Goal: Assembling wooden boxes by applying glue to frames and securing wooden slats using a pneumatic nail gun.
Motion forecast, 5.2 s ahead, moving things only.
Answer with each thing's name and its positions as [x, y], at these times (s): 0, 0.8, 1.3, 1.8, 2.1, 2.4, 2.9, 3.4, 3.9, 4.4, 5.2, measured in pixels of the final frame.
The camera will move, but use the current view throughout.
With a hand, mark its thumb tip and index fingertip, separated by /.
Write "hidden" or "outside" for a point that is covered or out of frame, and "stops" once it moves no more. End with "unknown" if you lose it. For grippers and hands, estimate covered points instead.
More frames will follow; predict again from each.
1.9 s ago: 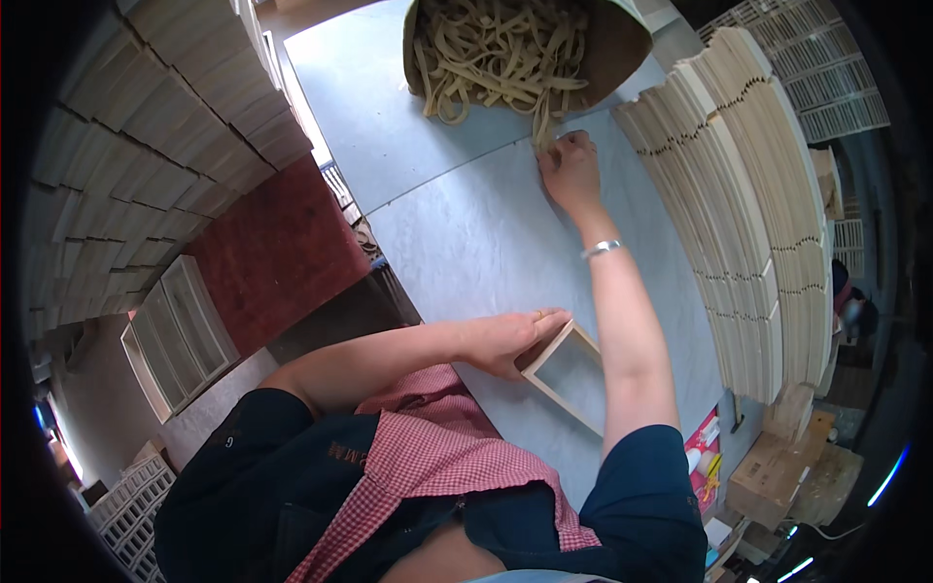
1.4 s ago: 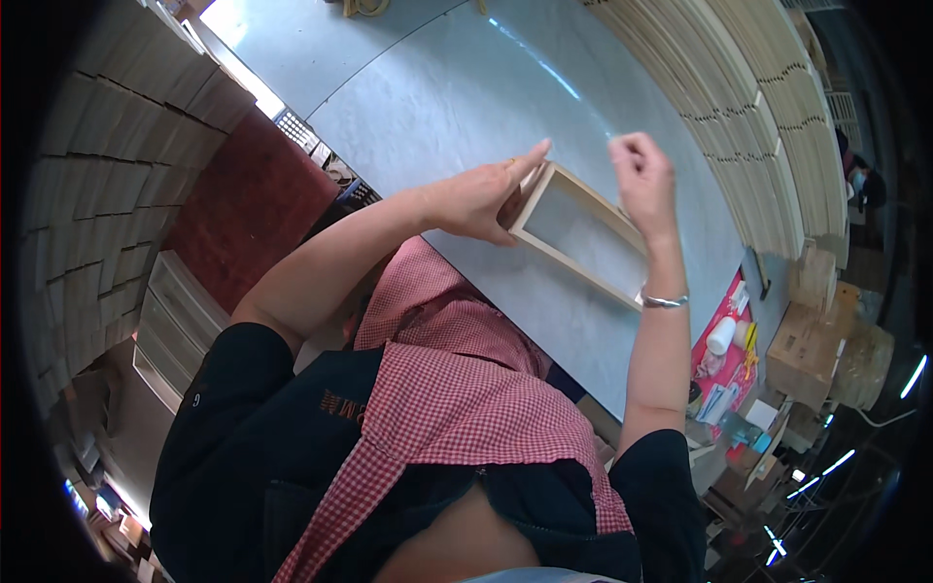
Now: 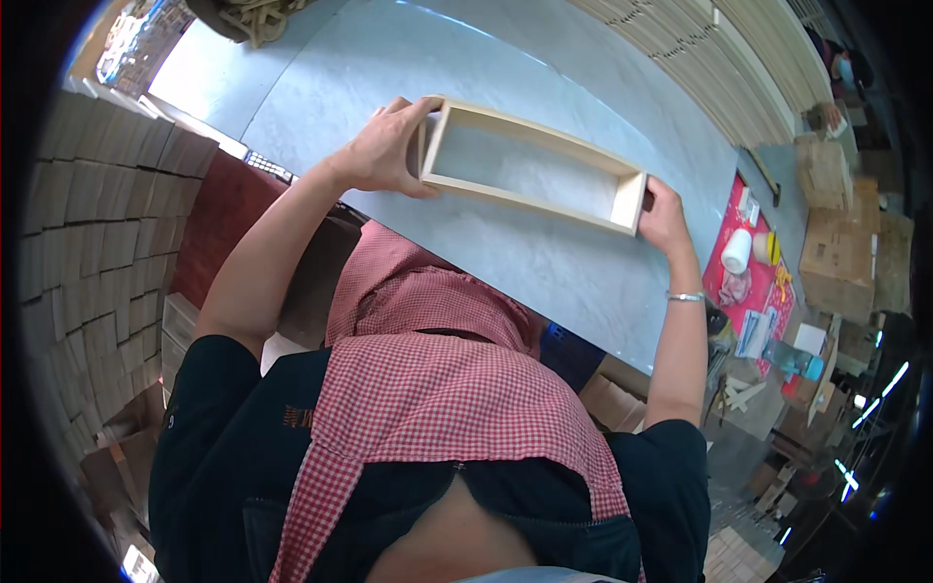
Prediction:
rectangular wooden box frame: [534, 166] [534, 168] [539, 172] [537, 169] [542, 160] [552, 141] [522, 163] [520, 196] [525, 162] [517, 149] [512, 154]
tan rubber band: [528, 201] [589, 179] [598, 184] [598, 184] [598, 184] [583, 125] [596, 211] [545, 152] [531, 200] [548, 204] [497, 187]
left hand: [430, 189]/[448, 105] [433, 185]/[453, 101] [400, 197]/[418, 140] [519, 194]/[561, 130] [521, 190]/[556, 119] [535, 160]/[526, 139] [444, 171]/[496, 158] [434, 201]/[499, 204] [471, 186]/[534, 126] [518, 192]/[549, 117] [423, 123]/[405, 92]
right hand: [638, 205]/[638, 175] [466, 144]/[511, 93] [448, 152]/[493, 99] [566, 123]/[576, 102] [657, 187]/[674, 166] [629, 174]/[687, 163] [644, 187]/[649, 171] [641, 203]/[649, 191] [637, 206]/[636, 196] [607, 209]/[599, 210] [617, 240]/[611, 234]

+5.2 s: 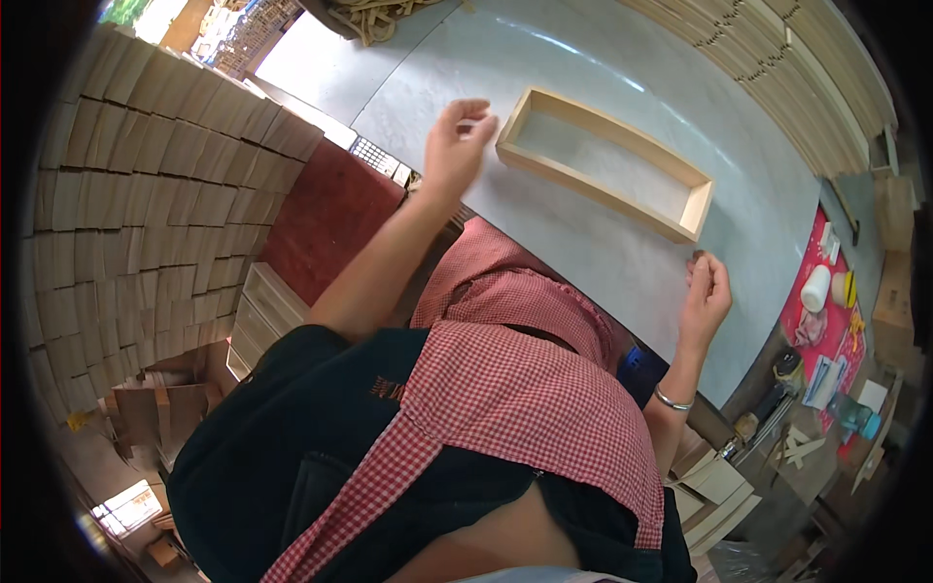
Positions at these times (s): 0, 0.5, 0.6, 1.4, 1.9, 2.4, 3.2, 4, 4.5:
rectangular wooden box frame: [605, 163] [608, 164] [605, 163] [627, 179] [631, 181] [624, 182] [623, 170] [628, 177] [627, 177]
tan rubber band: [590, 194] [596, 194] [593, 192] [612, 212] hidden hidden [602, 204] stops
white glue bottle with red nozzle: [816, 287] [816, 287] [816, 287] [816, 287] [816, 287] [818, 280] [663, 219] [622, 164] [638, 148]
left hand: [523, 128]/[507, 99] [499, 142]/[496, 145] [494, 141]/[492, 144] [530, 131]/[538, 127] [518, 159]/[534, 134] [476, 156]/[478, 162] [535, 173]/[532, 150] stops
right hand: [701, 258]/[696, 253] [696, 244]/[689, 241] [692, 242]/[687, 239] [736, 223]/[713, 224] [704, 259]/[703, 246] [811, 276]/[819, 298] [679, 231]/[704, 213] [613, 174]/[659, 152] [629, 156]/[675, 139]

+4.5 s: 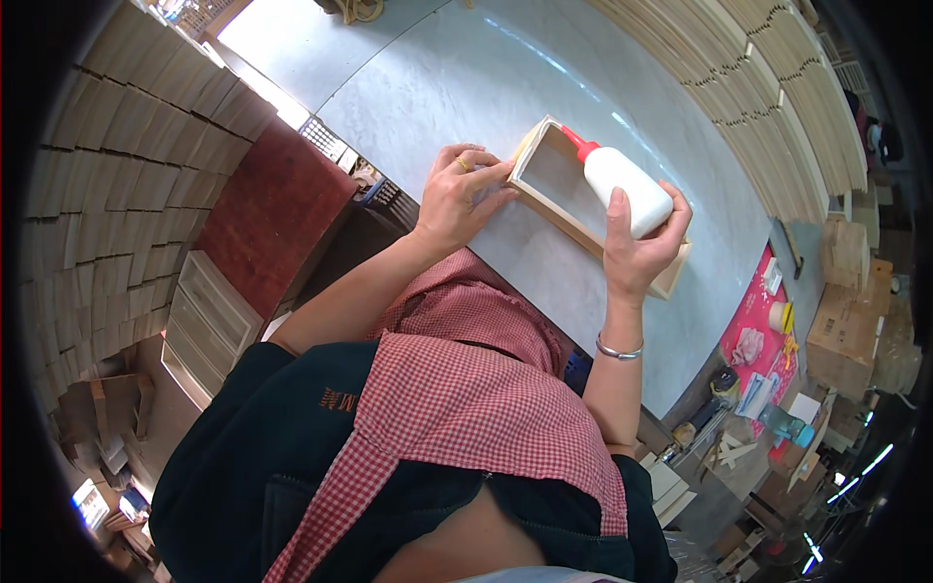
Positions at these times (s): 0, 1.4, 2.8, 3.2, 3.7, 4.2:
white glue bottle with red nozzle: [624, 187] [716, 315] [590, 256] [636, 303] [676, 353] [692, 368]
left hand: [508, 194]/[512, 167] [495, 184]/[498, 158] [505, 187]/[509, 166] [504, 186]/[505, 163] [496, 183]/[499, 161] [489, 181]/[492, 159]
right hand: [614, 194]/[660, 184] [708, 312]/[733, 319] [584, 260]/[628, 246] [630, 304]/[668, 298] [672, 353]/[698, 353] [687, 369]/[708, 371]

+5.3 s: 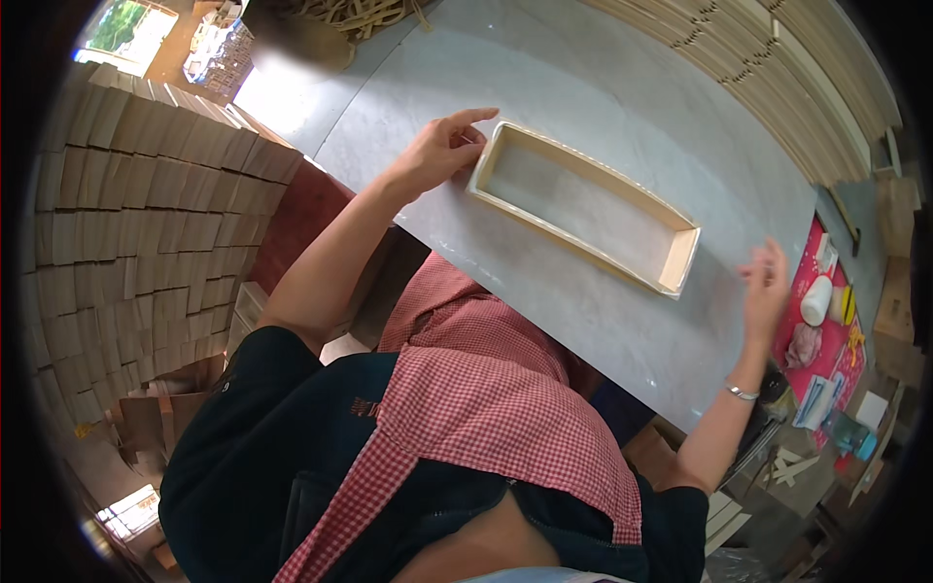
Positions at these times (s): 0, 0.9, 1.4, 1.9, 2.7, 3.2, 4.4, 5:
rectangular wooden box frame: [586, 207] [593, 206] [593, 207] [599, 207] [613, 206] [602, 207] [600, 221] [593, 226]
left hand: [484, 147]/[495, 124] [482, 197]/[512, 121] [484, 199]/[509, 117] [489, 200]/[512, 117] [512, 267]/[515, 239] [512, 263]/[517, 249] [499, 294]/[520, 264] [511, 265]/[514, 263]
right hand: [759, 263]/[765, 249] [673, 305]/[711, 235] [661, 300]/[710, 228] [666, 295]/[713, 229] [696, 178]/[704, 160] [676, 169]/[683, 149] [573, 337]/[593, 312] unknown

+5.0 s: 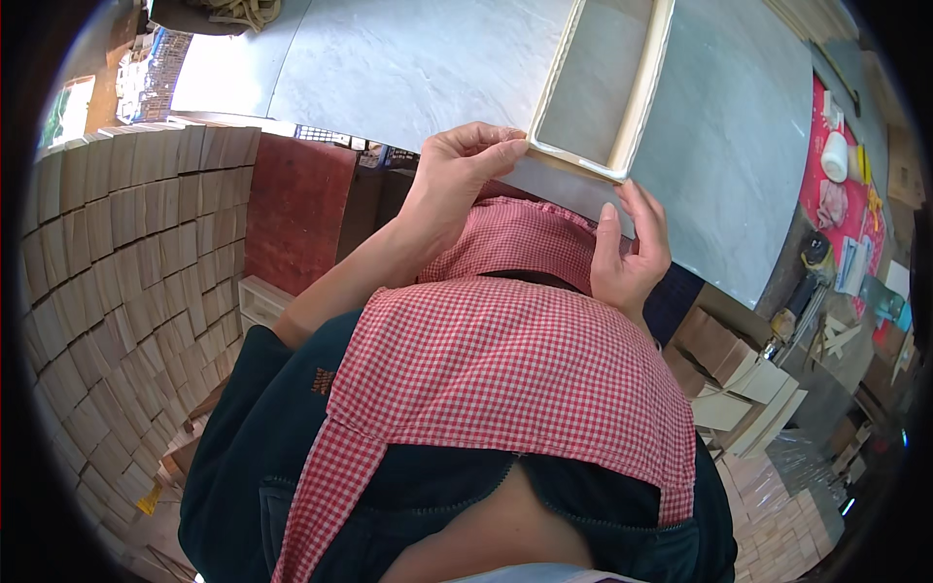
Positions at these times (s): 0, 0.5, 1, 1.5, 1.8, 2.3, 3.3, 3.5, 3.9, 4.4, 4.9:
rectangular wooden box frame: [602, 80] [607, 60] [667, 156] [636, 123] [597, 110] stops
thin wooden panel: hidden hidden hidden hidden hidden hidden [630, 55] [583, 56] [598, 67] [592, 73] [582, 73]
left hand: [519, 147]/[522, 145] [523, 139]/[525, 134] [471, 98]/[481, 83] [495, 125]/[497, 76] [435, 88]/[431, 71] [404, 81]/[411, 101] [447, 115]/[448, 103] [451, 110]/[447, 96] [477, 91]/[468, 68] [487, 89]/[480, 69] [477, 89]/[471, 73]

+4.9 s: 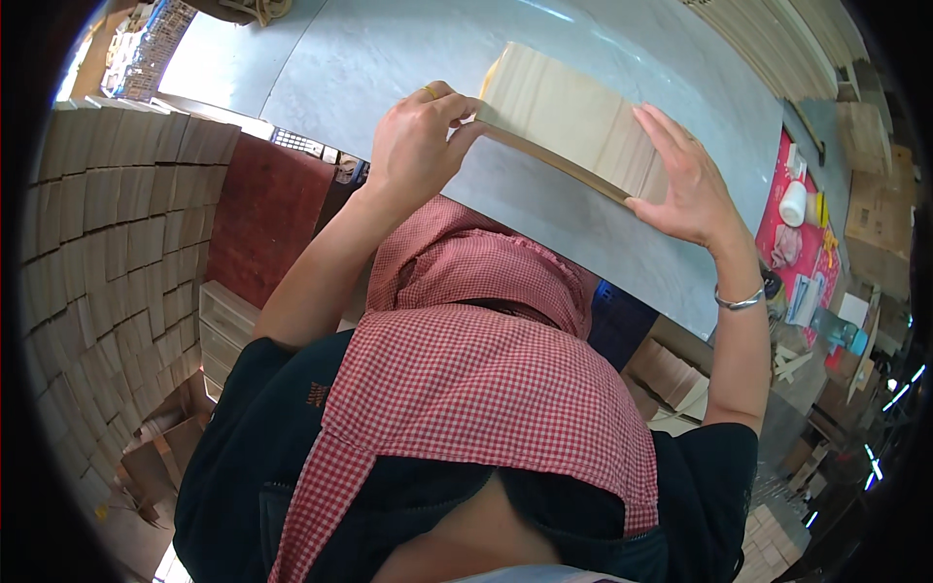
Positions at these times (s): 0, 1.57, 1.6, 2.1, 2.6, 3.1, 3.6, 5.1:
rectangular wooden box frame: [560, 163] [560, 163] [560, 163] hidden hidden hidden hidden [595, 160]
thin wooden panel: [571, 121] [604, 123] [604, 123] [592, 124] [594, 124] [597, 126] [595, 125] [619, 121]
yellow pneumatic nail gun: [770, 291] [770, 291] [770, 291] [757, 303] [781, 306] [759, 258] [754, 255] [718, 209]
left hand: [474, 125]/[470, 109] [468, 120]/[452, 93] [471, 121]/[454, 90] [649, 182]/[660, 133] [656, 182]/[670, 131] [659, 184]/[671, 133] [654, 185]/[671, 129] [509, 130]/[525, 90]
right hand: [639, 194]/[637, 111] [703, 228]/[712, 220] [717, 237]/[732, 227] [744, 308]/[765, 317] [759, 317]/[762, 323] [737, 275]/[742, 279] [729, 273]/[737, 279] [693, 237]/[704, 233]

